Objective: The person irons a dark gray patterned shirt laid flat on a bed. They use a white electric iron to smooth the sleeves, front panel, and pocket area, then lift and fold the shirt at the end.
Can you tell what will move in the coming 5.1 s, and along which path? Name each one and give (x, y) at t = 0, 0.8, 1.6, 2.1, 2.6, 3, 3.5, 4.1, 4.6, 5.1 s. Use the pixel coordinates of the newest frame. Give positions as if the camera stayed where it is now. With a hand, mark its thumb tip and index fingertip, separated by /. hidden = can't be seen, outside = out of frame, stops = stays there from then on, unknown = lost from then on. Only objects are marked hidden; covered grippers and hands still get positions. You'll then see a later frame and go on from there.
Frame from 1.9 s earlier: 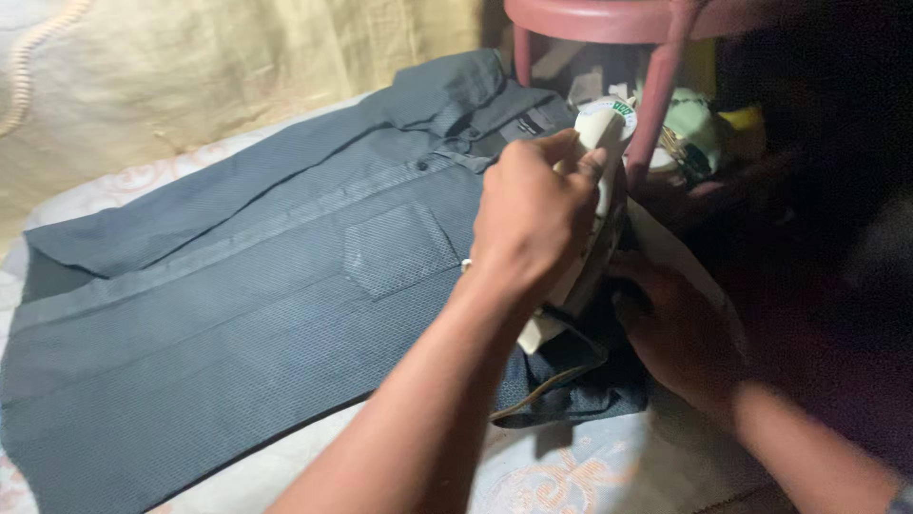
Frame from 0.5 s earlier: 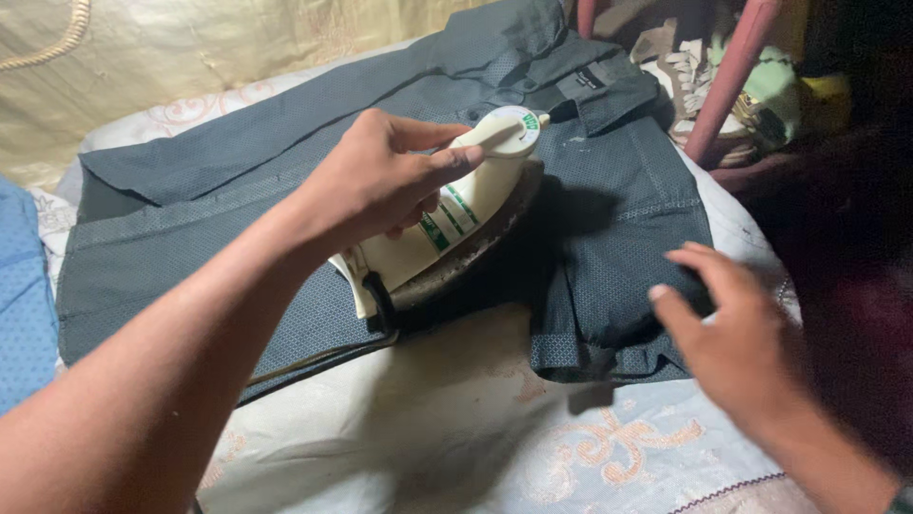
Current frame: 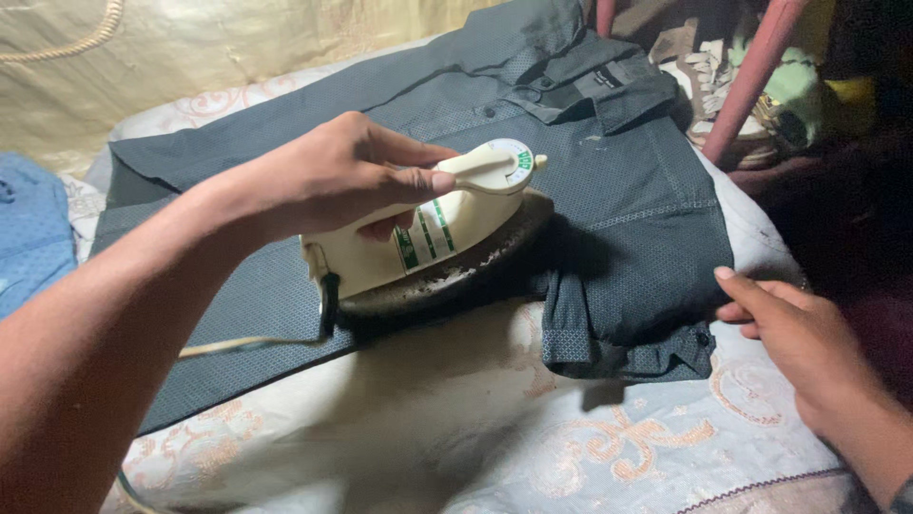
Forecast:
white electric iron: (425, 240) (550, 227) (561, 231) (607, 228) (596, 232) (611, 236) (622, 234) (508, 232) (587, 240) (599, 241)
left hand: (462, 187)/(463, 169) (624, 179)/(608, 168) (630, 184)/(604, 182) (683, 179)/(648, 183) (670, 181)/(637, 190) (676, 185)/(671, 178) (706, 175)/(673, 175) (579, 184)/(559, 172) (667, 197)/(648, 186) (677, 198)/(661, 193)
right hand: (720, 283)/(723, 315) (736, 308)/(721, 318) (741, 308)/(722, 309) (747, 307)/(727, 307) (741, 309)/(726, 307) (749, 318)/(729, 317) (761, 324)/(740, 324) (733, 304)/(709, 320) (738, 308)/(710, 317) (736, 320)/(724, 331)

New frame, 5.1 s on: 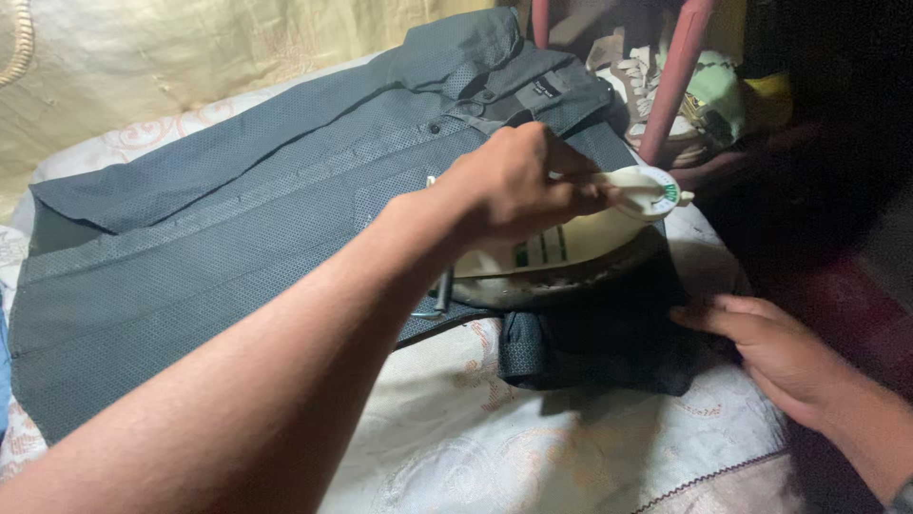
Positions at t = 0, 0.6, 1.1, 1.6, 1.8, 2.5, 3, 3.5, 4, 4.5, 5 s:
white electric iron: (545, 246) (472, 245) (563, 257) (501, 252) (531, 263) (486, 262) (542, 266) (505, 276) (546, 264) (531, 267) (547, 257)
left hand: (610, 200)/(598, 195) (529, 198)/(515, 197) (633, 217)/(581, 208) (565, 203)/(533, 200) (596, 224)/(552, 225) (552, 212)/(489, 231) (614, 208)/(565, 237) (576, 203)/(500, 255) (621, 188)/(557, 222) (616, 192)/(541, 216) (636, 183)/(571, 213)
right hand: (682, 309)/(673, 320) (679, 332)/(700, 317) (689, 314)/(670, 311) (700, 317)/(680, 322) (704, 317)/(682, 315) (688, 329)/(679, 325) (677, 314)/(661, 323) (688, 315)/(669, 327) (700, 321)/(673, 323) (697, 305)/(678, 327) (702, 278)/(685, 277)

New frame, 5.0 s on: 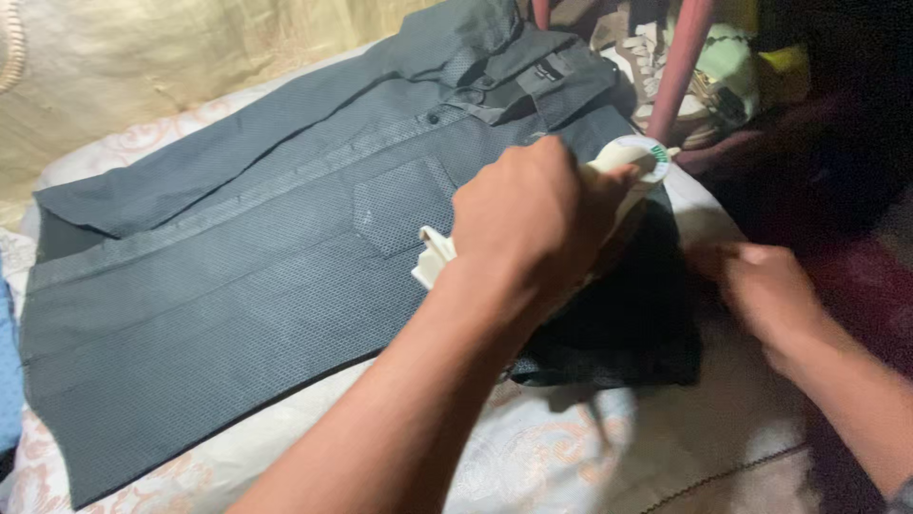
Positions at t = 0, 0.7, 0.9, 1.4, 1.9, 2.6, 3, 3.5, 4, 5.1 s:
white electric iron: (549, 250) (527, 263) (482, 280) (420, 287) (512, 239) (543, 227) (553, 209) (570, 185) (537, 234) (542, 197)
left hand: (642, 169)/(574, 202) (607, 201)/(522, 238) (561, 216)/(488, 249) (487, 203)/(412, 268) (588, 148)/(524, 171) (584, 140)/(565, 188) (589, 122)/(573, 179) (607, 89)/(584, 122) (575, 144)/(559, 180) (572, 116)/(583, 153)
right hand: (714, 265)/(697, 264) (725, 233)/(717, 231) (684, 210)/(683, 213) (580, 211)/(598, 172) (598, 220)/(616, 177) (611, 226)/(616, 190) (620, 222)/(621, 178) (598, 253)/(617, 187) (609, 222)/(615, 183) (625, 234)/(618, 203)

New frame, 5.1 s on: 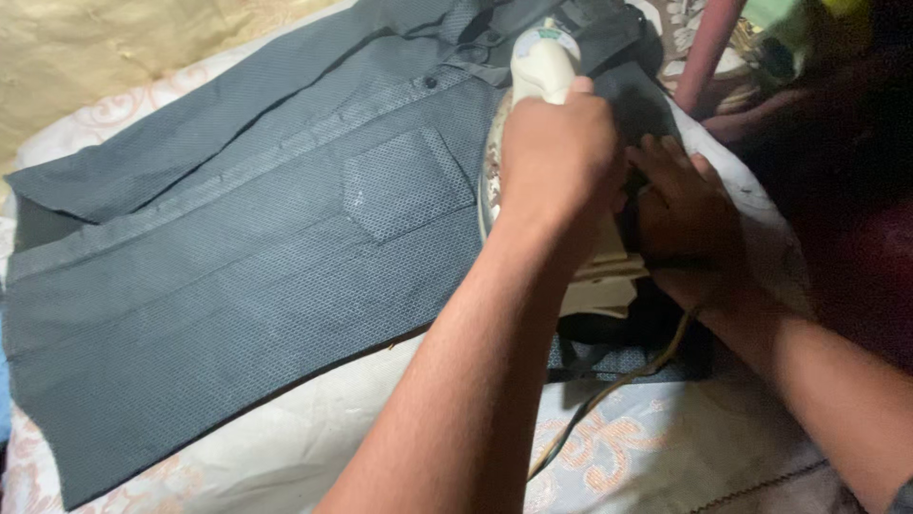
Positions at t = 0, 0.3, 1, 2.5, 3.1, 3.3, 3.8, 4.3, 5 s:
white electric iron: (553, 171) (544, 139) (568, 215) (412, 156) (372, 210) (347, 239) (358, 183) (360, 155) (334, 249)
left hand: (587, 76)/(600, 119) (566, 37)/(585, 89) (588, 99)/(605, 135) (426, 28)/(438, 96) (363, 84)/(388, 152) (321, 125)/(360, 184) (328, 55)/(361, 127) (332, 25)/(358, 101) (301, 137)/(339, 205)
right hand: (645, 208)/(637, 173) (670, 201)/(640, 151) (653, 189)/(619, 158) (523, 195)/(530, 149) (520, 195)/(527, 152) (510, 190)/(525, 140) (465, 200)/(471, 145) stops

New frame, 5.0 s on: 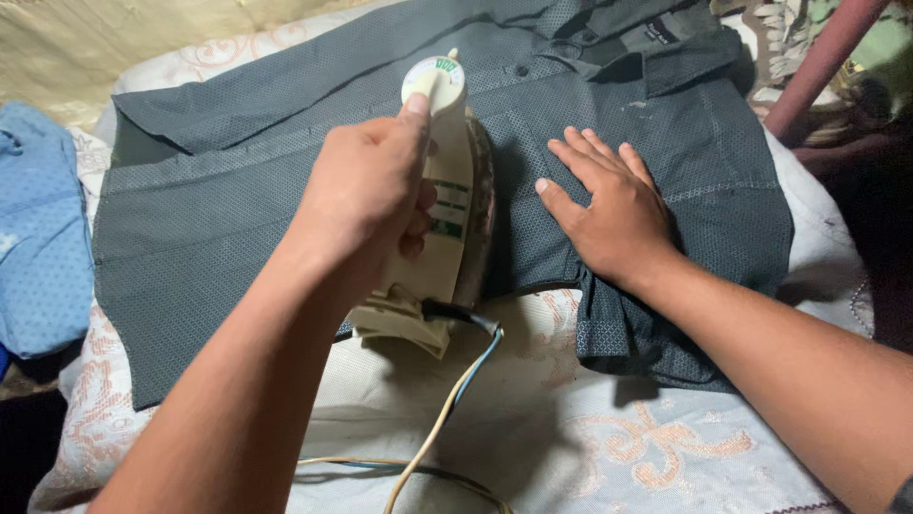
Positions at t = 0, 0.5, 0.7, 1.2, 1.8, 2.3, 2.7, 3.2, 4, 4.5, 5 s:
white electric iron: (425, 214) (435, 160) (429, 181) (409, 214) (410, 153) (391, 231) (393, 221) (382, 157) (362, 226) (355, 163) (338, 213)
left hand: (421, 102)/(436, 173) (432, 33)/(448, 107) (420, 63)/(433, 134) (392, 97)/(410, 169) (398, 35)/(411, 106) (372, 125)/(389, 193) (367, 117)/(391, 161) (356, 46)/(386, 53) (339, 120)/(360, 86) (328, 55)/(348, 40) (312, 110)/(328, 78)
right hand: (542, 189)/(555, 146) (542, 191)/(553, 147) (543, 190)/(553, 148) (542, 189)/(554, 145) (540, 189)/(552, 146) (502, 211)/(529, 139) (473, 209)/(467, 156) (483, 200)/(461, 167) (478, 201)/(461, 169) stops

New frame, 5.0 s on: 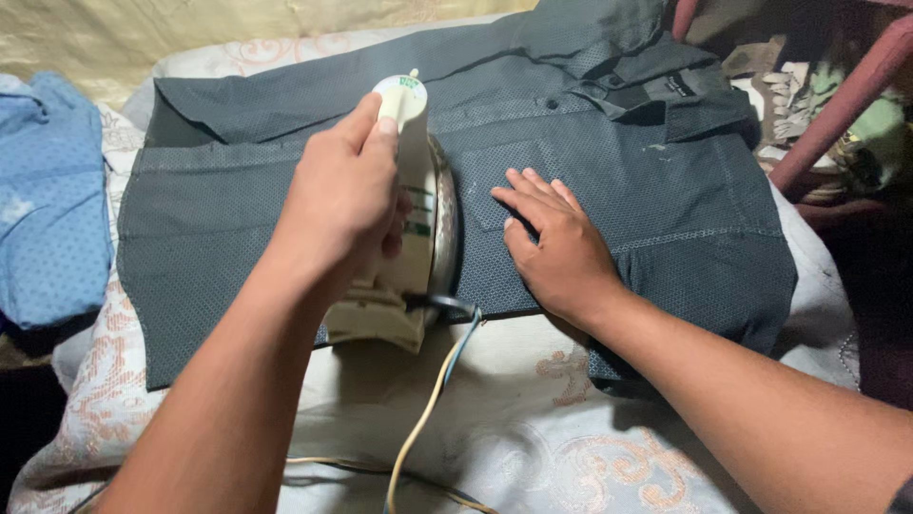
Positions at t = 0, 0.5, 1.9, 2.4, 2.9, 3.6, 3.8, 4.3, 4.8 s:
white electric iron: (394, 217) (389, 222) (378, 202) (383, 195) (405, 233) (408, 148) (408, 155) (403, 233) (394, 187)
left hand: (392, 120)/(403, 92) (385, 125)/(406, 96) (368, 103)/(389, 85) (373, 98)/(387, 78) (396, 136)/(409, 104) (397, 60)/(417, 56) (395, 54)/(409, 50) (401, 138)/(395, 99) (382, 87)/(393, 63)

